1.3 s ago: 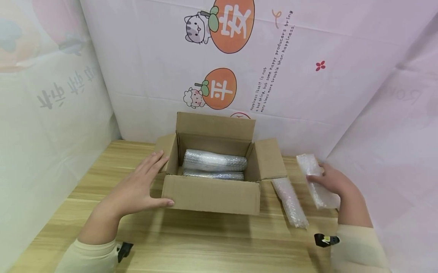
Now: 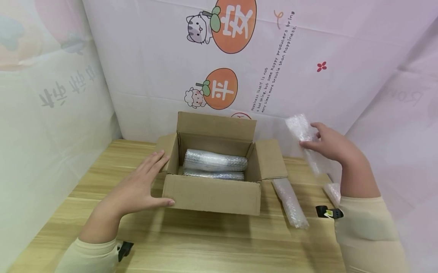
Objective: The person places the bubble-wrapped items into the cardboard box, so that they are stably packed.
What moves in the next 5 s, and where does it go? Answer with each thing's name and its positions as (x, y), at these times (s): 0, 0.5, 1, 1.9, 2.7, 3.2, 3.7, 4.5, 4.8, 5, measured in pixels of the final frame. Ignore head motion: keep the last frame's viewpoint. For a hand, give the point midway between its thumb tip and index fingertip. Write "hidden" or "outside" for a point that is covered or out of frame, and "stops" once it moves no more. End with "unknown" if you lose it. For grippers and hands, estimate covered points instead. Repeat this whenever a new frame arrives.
white bubble-wrapped packet: (306, 144) (294, 131) (270, 123) (228, 142) (217, 159) (216, 165) (214, 175) stops
right hand: (310, 133) (296, 122) (271, 119) (224, 136) (213, 156) (211, 162) (217, 157) (275, 129) (297, 128) (309, 131)

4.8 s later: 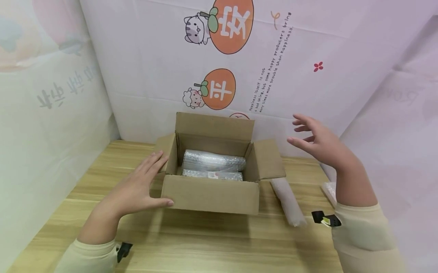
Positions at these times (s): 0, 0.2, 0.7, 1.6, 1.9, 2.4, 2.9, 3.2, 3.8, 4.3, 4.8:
pink bubble-wrapped packet: (331, 195) (331, 195) (331, 195) (331, 195) (331, 195) (341, 205) (339, 202) (338, 199) (333, 185) (325, 168) (314, 150)
right hand: (294, 128) (306, 130) (335, 143) (347, 181) (347, 188) (345, 196) unknown

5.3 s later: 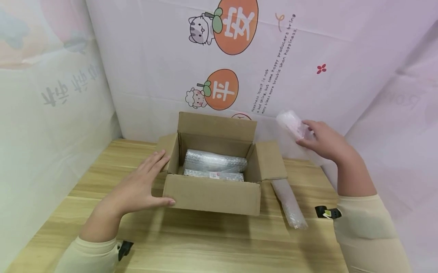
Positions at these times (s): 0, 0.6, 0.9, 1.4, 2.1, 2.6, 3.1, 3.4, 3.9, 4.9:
pink bubble-wrapped packet: (302, 136) (271, 123) (255, 126) (232, 135) (219, 151) (217, 156) (216, 158) (214, 163) stops
right hand: (303, 132) (274, 120) (258, 121) (233, 134) (220, 151) (219, 156) (218, 156) (221, 152) (239, 138) (309, 136)

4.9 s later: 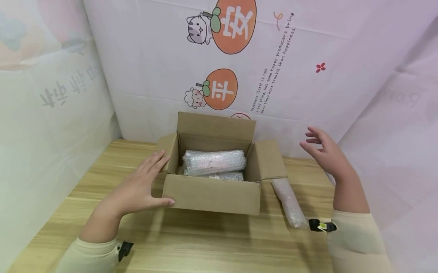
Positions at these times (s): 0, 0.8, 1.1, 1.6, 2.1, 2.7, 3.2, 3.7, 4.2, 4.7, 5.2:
pink bubble-wrapped packet: (290, 202) (290, 202) (290, 202) (290, 203) (289, 203) (297, 198) (311, 177) (314, 150) (295, 129) (256, 127) (231, 143)
right hand: (309, 135) (305, 173) (300, 184) (293, 190) (290, 191) (296, 185) (313, 164) (315, 139) (293, 121) (258, 120) (227, 139)

